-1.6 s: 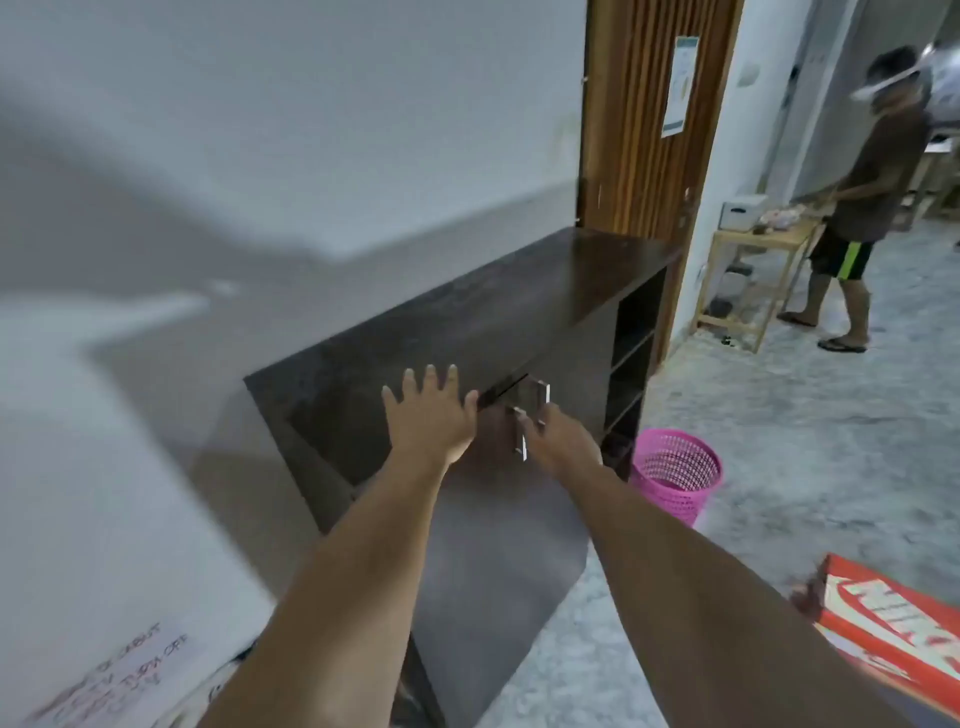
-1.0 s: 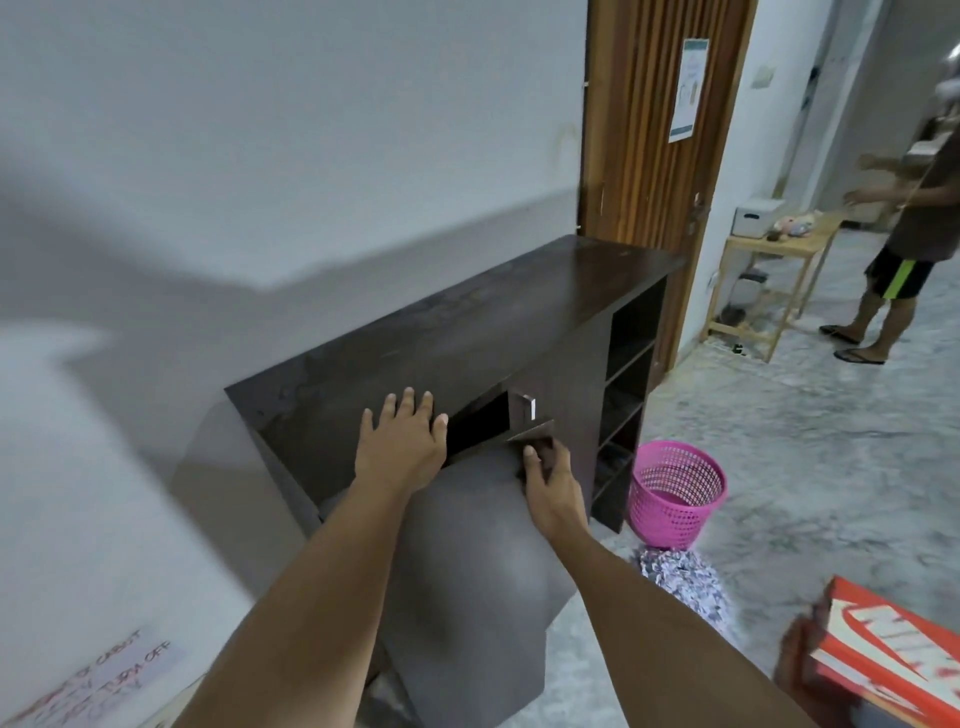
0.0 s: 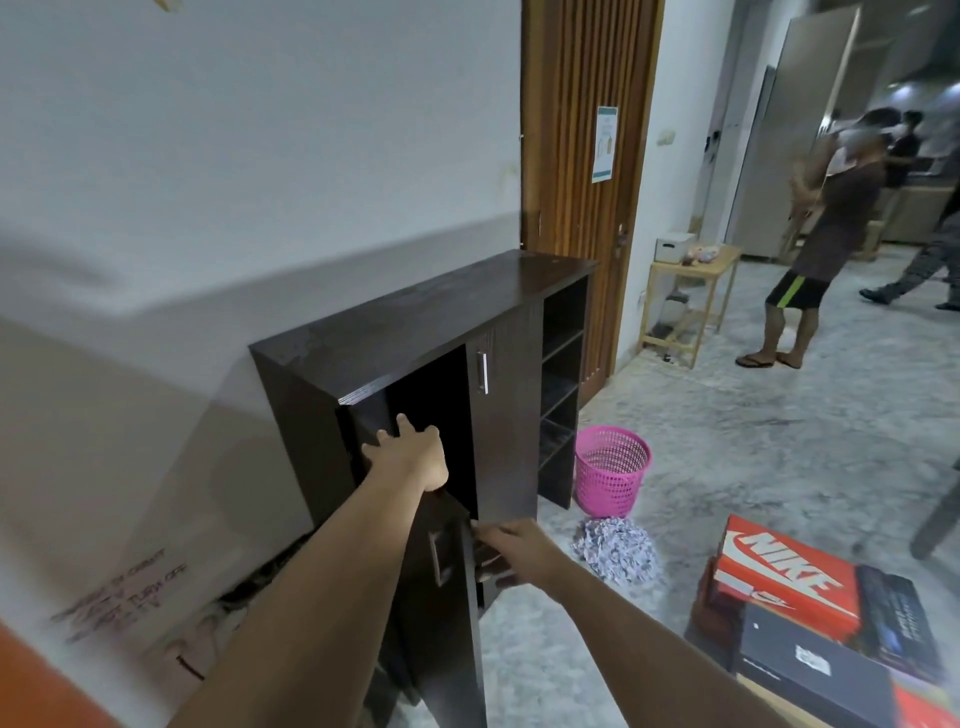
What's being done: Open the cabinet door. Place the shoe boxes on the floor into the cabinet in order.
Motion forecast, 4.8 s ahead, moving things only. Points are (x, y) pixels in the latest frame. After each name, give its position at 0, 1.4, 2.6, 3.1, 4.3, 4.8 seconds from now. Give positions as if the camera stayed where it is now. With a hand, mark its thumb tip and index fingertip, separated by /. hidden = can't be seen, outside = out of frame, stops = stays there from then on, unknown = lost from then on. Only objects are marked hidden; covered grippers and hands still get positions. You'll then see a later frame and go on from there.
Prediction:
dark cabinet door: (438, 608) hidden hidden hidden (448, 685) (448, 685)
dark cabinet door: (507, 435) (576, 386) (599, 362) (565, 522) stops
black Onitsuka Tiger shoe box: (813, 668) (813, 668) (813, 668) (813, 668) (670, 643) (542, 615)
left hand: (418, 470)/(428, 431) (468, 328)/(458, 320) (650, 414)/(635, 421) (788, 541)/(762, 541) (633, 658)/(616, 643) unknown
right hand: (469, 523)/(470, 555) (576, 367)/(588, 371) (692, 435)/(724, 434) (863, 607)/(891, 630) (707, 659)/(730, 658) unknown

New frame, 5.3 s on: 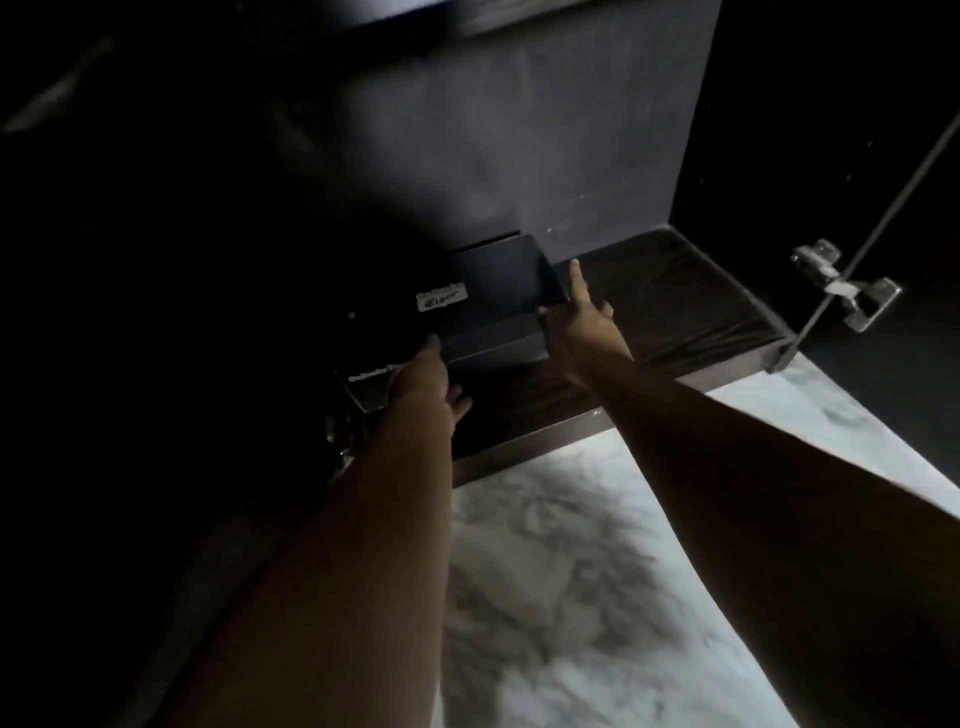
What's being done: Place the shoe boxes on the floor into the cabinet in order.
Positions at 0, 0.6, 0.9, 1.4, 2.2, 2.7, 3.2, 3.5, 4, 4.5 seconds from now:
black Onitsuka Tiger shoe box: (447, 308) hidden hidden hidden (447, 390) stops
tan shoe box with diamond logo: hidden hidden hidden hidden (888, 492) (430, 292) (425, 305) stops
left hand: (437, 337)/(437, 365) outside unknown
right hand: (540, 309)/(575, 262) outside unknown

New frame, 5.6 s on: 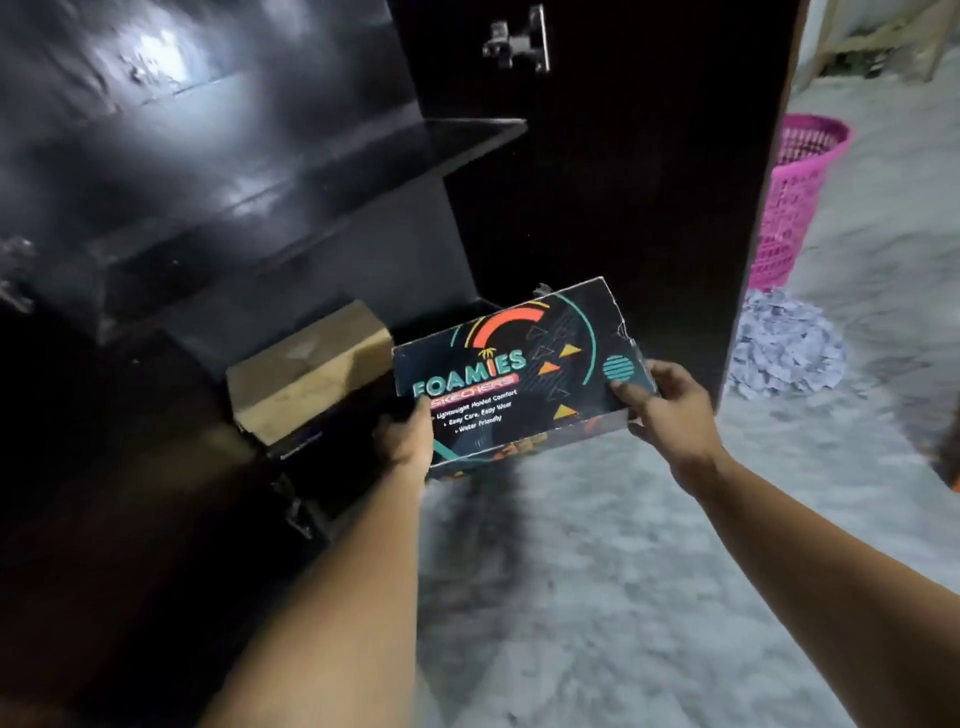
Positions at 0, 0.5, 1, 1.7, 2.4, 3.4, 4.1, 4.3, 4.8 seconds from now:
black patterned Foamies shoe box: (518, 375) (300, 314) (274, 327) hidden hidden (333, 330) stops
red GoWalk 4 shoe box: hidden hidden hidden hidden outside (593, 431) (450, 329) (452, 325) (550, 349)
left hand: (421, 393)/(409, 418) (235, 365)/(234, 373) (255, 350)/(269, 364) outside outside (558, 424)/(566, 445) (478, 347)/(450, 335) (482, 346)/(453, 332) (652, 405)/(650, 445)
right hand: (613, 389)/(626, 376) (387, 282)/(410, 283) (364, 315)/(394, 297) outside unknown

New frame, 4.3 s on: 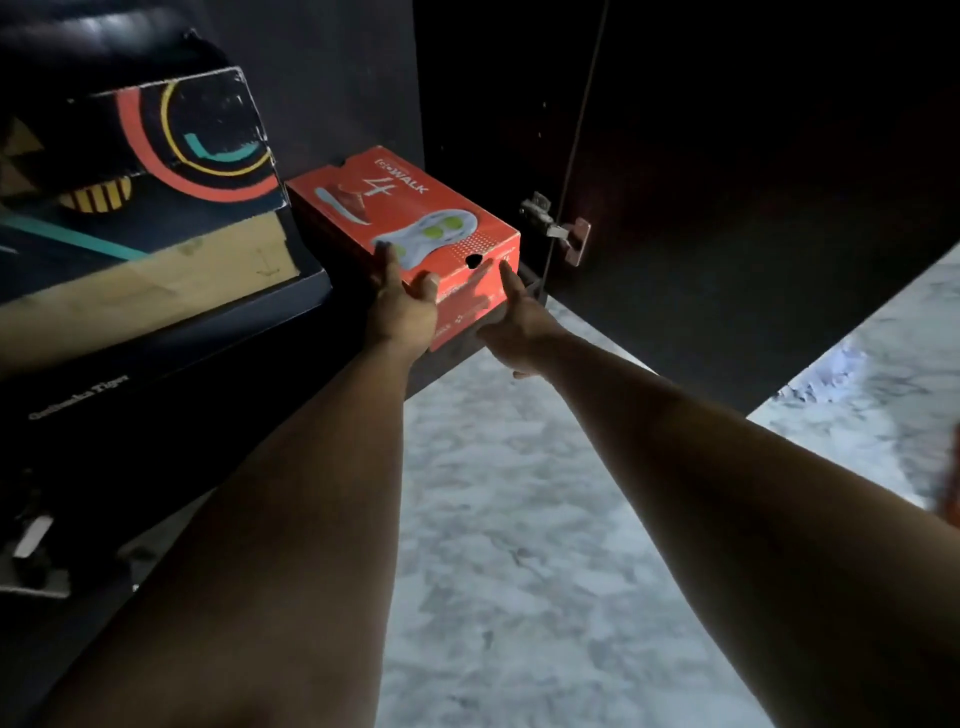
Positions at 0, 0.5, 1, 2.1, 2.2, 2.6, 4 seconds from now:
red GoWalk 4 shoe box: (408, 228) (466, 271) stops
white Skechers Arch Fit shoe box: outside outside outside outside outside (611, 382) (399, 132)
left hand: (430, 273)/(384, 240) (694, 421)/(661, 469) outside outside/(784, 727) (745, 685)/(676, 689) (496, 306)/(476, 368) (457, 213)/(405, 213)
right hand: (483, 322)/(502, 251) (942, 598)/outside outside outside outside (666, 457)/(695, 456) (536, 289)/(559, 201)

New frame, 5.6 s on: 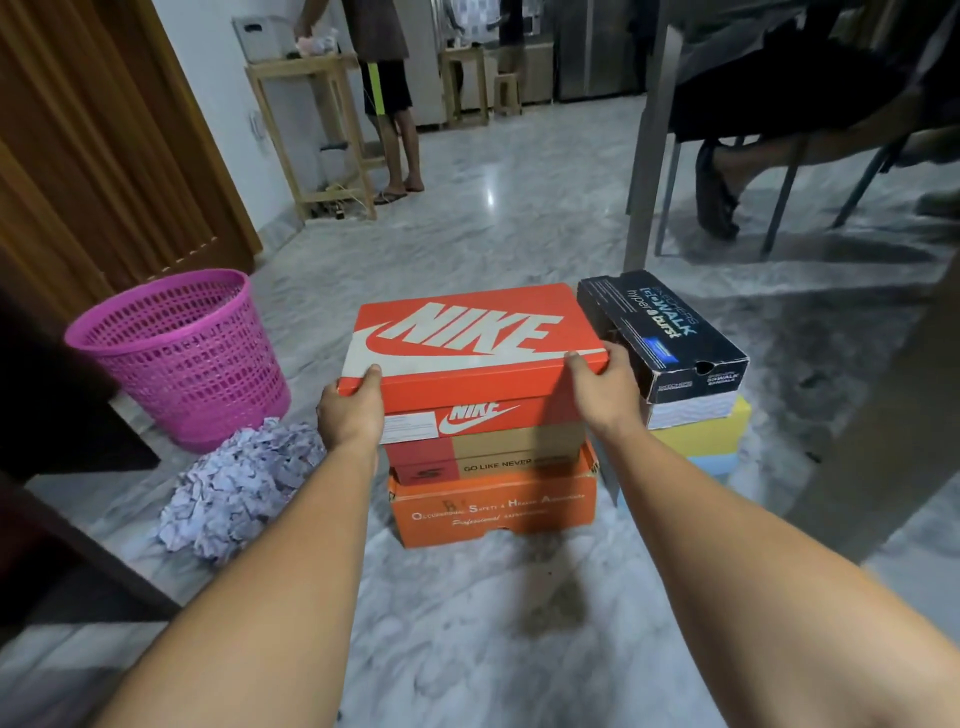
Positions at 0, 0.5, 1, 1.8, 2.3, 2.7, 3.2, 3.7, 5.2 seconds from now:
red Nike shoe box: (473, 345) outside hidden hidden hidden hidden hidden hidden hidden
tan and red Skechers Performance shoe box: (487, 450) (487, 450) (487, 450) (487, 450) (487, 450) (487, 450) (487, 450) (482, 398) hidden
left hand: (373, 364)/(359, 378) outside/(25, 567) unknown
right hand: (575, 353)/(596, 344) (448, 389)/(492, 371) unknown

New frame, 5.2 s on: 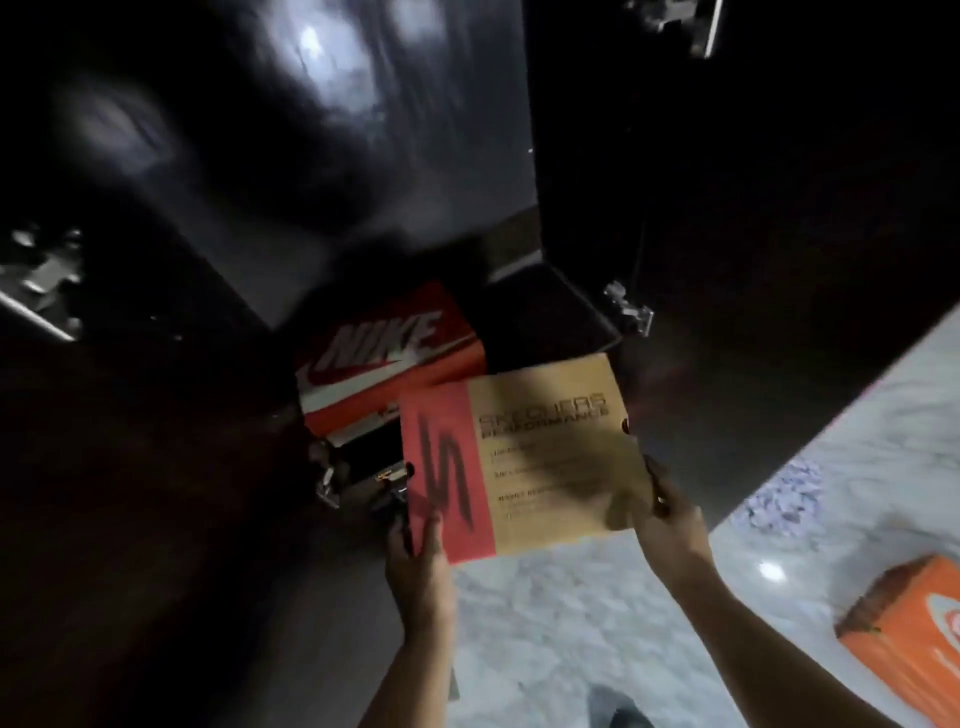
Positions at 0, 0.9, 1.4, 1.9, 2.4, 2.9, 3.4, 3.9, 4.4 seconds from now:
tan and red Skechers Performance shoe box: (518, 458) (372, 321) (373, 333) (373, 333) (373, 333) (373, 333) (373, 333) (373, 333) hidden
orange Dr. Osha shoe box: (912, 630) (912, 630) (912, 630) (912, 630) (935, 677) (879, 674) (812, 664) (564, 515) (405, 308)
left hand: (439, 523)/(426, 513) (313, 377)/(302, 395) (476, 452)/(478, 448) (959, 706)/(902, 677) outside/(938, 621) (903, 622)/(874, 640) (774, 639)/(762, 660) (459, 618)/(449, 613) (302, 371)/(264, 381)
right hand: (623, 500)/(630, 468) (432, 306)/(453, 290) (545, 414)/(582, 407) outside outside outside outside (699, 556)/(712, 525) (484, 283)/(512, 247)

